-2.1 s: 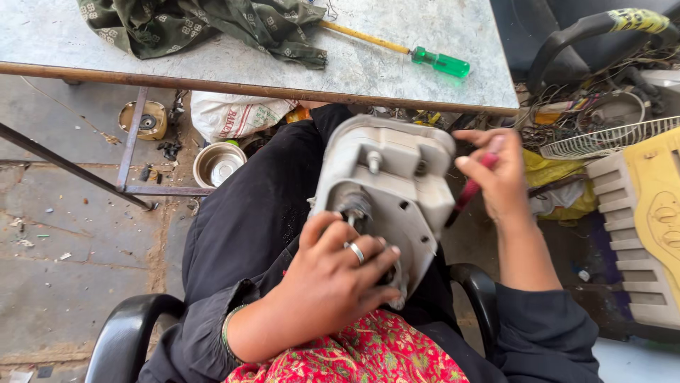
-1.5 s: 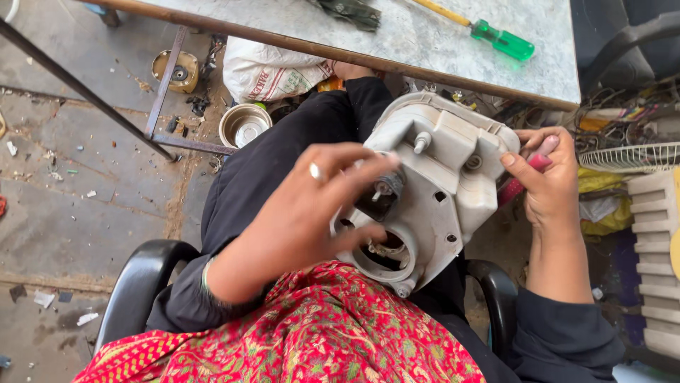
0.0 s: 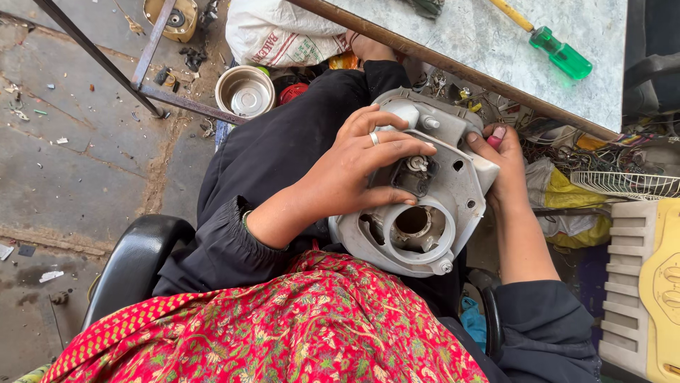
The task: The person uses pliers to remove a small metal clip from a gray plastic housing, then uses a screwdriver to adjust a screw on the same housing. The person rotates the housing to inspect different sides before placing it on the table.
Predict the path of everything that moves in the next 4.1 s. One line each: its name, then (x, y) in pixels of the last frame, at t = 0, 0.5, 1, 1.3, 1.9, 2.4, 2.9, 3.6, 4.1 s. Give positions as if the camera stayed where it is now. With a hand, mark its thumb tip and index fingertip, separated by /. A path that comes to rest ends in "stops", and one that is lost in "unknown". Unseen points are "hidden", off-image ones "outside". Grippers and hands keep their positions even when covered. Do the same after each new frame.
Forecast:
gray plastic housing: (414, 186) (411, 183) (400, 189) (398, 187) (402, 188) (405, 186) (397, 189) (399, 201) (395, 197)
pink-handled pliers: (495, 138) (489, 137) (469, 138) (473, 140) (546, 4) (506, 151) (479, 164) (437, 157) (447, 151)
left hand: (408, 203)/(428, 148) (408, 194)/(425, 138) (397, 168)/(417, 116) (392, 164)/(407, 113) (395, 153)/(404, 106) (379, 150)/(405, 98) (378, 157)/(398, 98) (396, 181)/(406, 110) (399, 171)/(402, 109)
right hand: (473, 136)/(485, 133) (467, 136)/(476, 136) (465, 131)/(460, 138) (457, 140)/(467, 134) outside (574, 143)/(617, 135) (621, 239)/(608, 120) (539, 184)/(533, 27) (423, 211)/(616, 69)

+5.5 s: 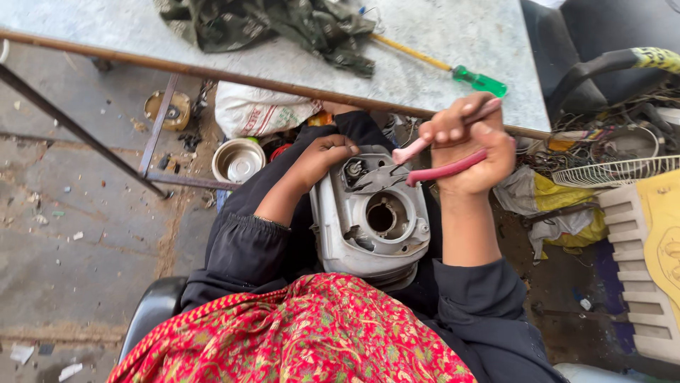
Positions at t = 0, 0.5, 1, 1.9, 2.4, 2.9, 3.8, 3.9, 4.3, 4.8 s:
gray plastic housing: (372, 216) (373, 217) (372, 216) (373, 216) (369, 214) (364, 215) (361, 203) stops
pink-handled pliers: (420, 166) (429, 169) (411, 185) (411, 152) (426, 172) (496, 218) (475, 224) (471, 223) (462, 221) (462, 225)
left hand: (351, 150)/(356, 154) (354, 146)/(357, 153) (350, 136)/(356, 150) (349, 130)/(356, 148) (343, 132)/(353, 147) (343, 139)/(351, 139) (459, 229)/(466, 216) (456, 228)/(462, 215) (449, 220)/(456, 209) (448, 227)/(455, 216)
right hand: (483, 131)/(471, 116) (490, 143)/(479, 136) (465, 163)/(471, 141) (452, 100)/(455, 90) (484, 156)/(486, 137) (565, 189)/(631, 114) (513, 222)/(595, 116) (501, 223)/(575, 120) (500, 226)/(571, 126) (495, 220)/(523, 129)

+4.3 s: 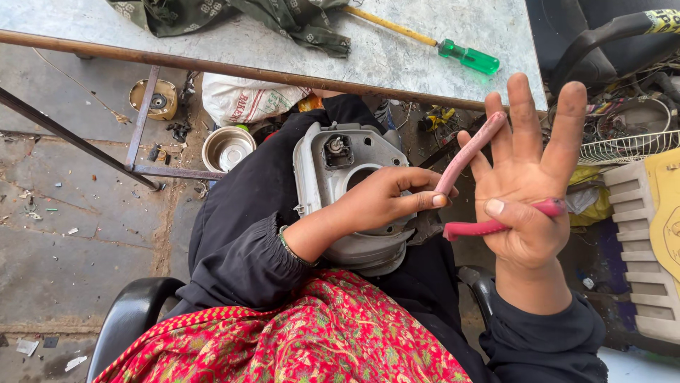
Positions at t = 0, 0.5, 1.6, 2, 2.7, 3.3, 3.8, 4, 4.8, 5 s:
pink-handled pliers: (457, 204) (457, 209) (453, 213) (453, 214) (455, 215) (455, 215) (457, 214) (463, 214) (479, 206) (474, 208)
left hand: (444, 203)/(452, 190) (442, 210)/(451, 198) (441, 219)/(444, 207) (440, 221)/(444, 209) (440, 223)/(444, 210) (439, 221)/(447, 208) (440, 215)/(448, 198) (437, 204)/(451, 182) (435, 216)/(445, 198) (435, 218)/(444, 204)
right hand: (496, 209)/(578, 92) (491, 202)/(523, 99) (478, 205)/(485, 127) (475, 204)/(471, 134) (476, 208)/(474, 134) (476, 212)/(461, 134) (488, 210)/(488, 108) (508, 203)/(526, 100) (530, 199)/(630, 93) (520, 203)/(628, 95)

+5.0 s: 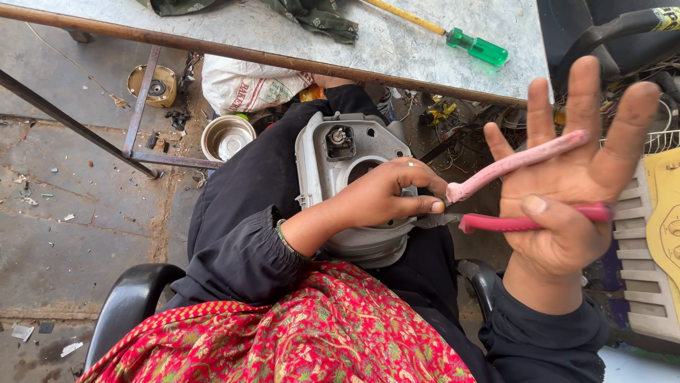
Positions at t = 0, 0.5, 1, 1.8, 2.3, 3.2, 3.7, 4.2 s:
pink-handled pliers: (480, 202) (476, 197) (467, 195) (469, 188) (470, 182) stops
left hand: (439, 212)/(448, 198) (439, 204)/(449, 189) (442, 199)/(456, 184) (439, 189)/(454, 165) (442, 187)/(453, 159) (444, 188)/(459, 158) (446, 184)/(465, 154) (445, 181)/(466, 152)
right hand: (529, 198)/(647, 88) (521, 195)/(648, 57) (506, 198)/(590, 74) (513, 215)/(595, 110) (518, 196)/(572, 110) (519, 197)/(574, 118) (522, 194)/(590, 88) (523, 192)/(599, 80)

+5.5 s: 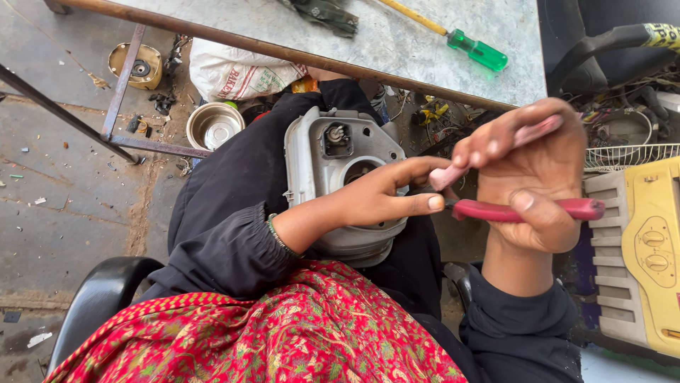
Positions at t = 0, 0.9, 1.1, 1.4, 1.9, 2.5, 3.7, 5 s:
pink-handled pliers: (470, 191) (498, 201) (514, 174) (486, 163) (484, 131) (478, 151) (479, 169) (479, 171)
left hand: (438, 205)/(458, 169) (472, 219)/(473, 207) (474, 206)/(486, 186) (476, 186)/(479, 176) (478, 161)/(471, 132) (472, 181)/(473, 142) (468, 162)/(480, 133) (467, 169)/(482, 137)
right hand: (525, 197)/(531, 120) (532, 228)/(498, 188) (549, 211)/(499, 187) (573, 177)/(535, 71) (472, 108)/(573, 43) (544, 100)/(576, 37) (535, 174)/(664, 21) (540, 182)/(662, 31)

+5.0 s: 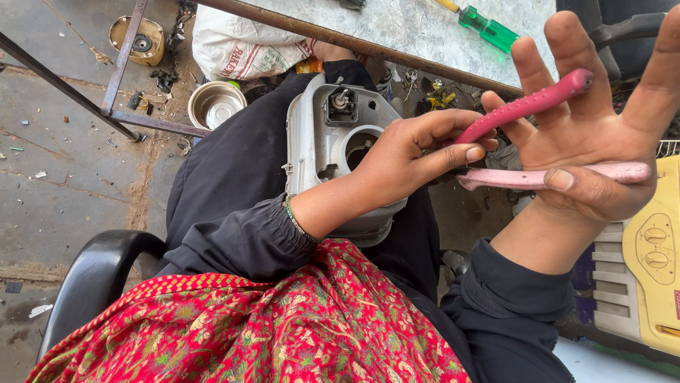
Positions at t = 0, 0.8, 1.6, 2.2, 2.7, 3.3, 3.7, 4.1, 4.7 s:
pink-handled pliers: (487, 154) (483, 152) (512, 168) (497, 136) (483, 129) (453, 134) (430, 112) outside (471, 248)
left hand: (475, 152)/(491, 121) (474, 154)/(486, 129) (481, 200)/(468, 195) (489, 165)/(486, 161) (485, 164)/(486, 132) (459, 182)/(450, 97) (448, 163)/(438, 79) outside (456, 237)/(489, 225)
right hand: (550, 164)/(676, 16) (570, 148)/(558, 47) (575, 170)/(523, 143) outside/(583, 9) (465, 115)/(573, 30) (462, 87)/(499, 29) (488, 88)/(520, 10) (474, 63)/(493, 24) (474, 205)/(450, 209)

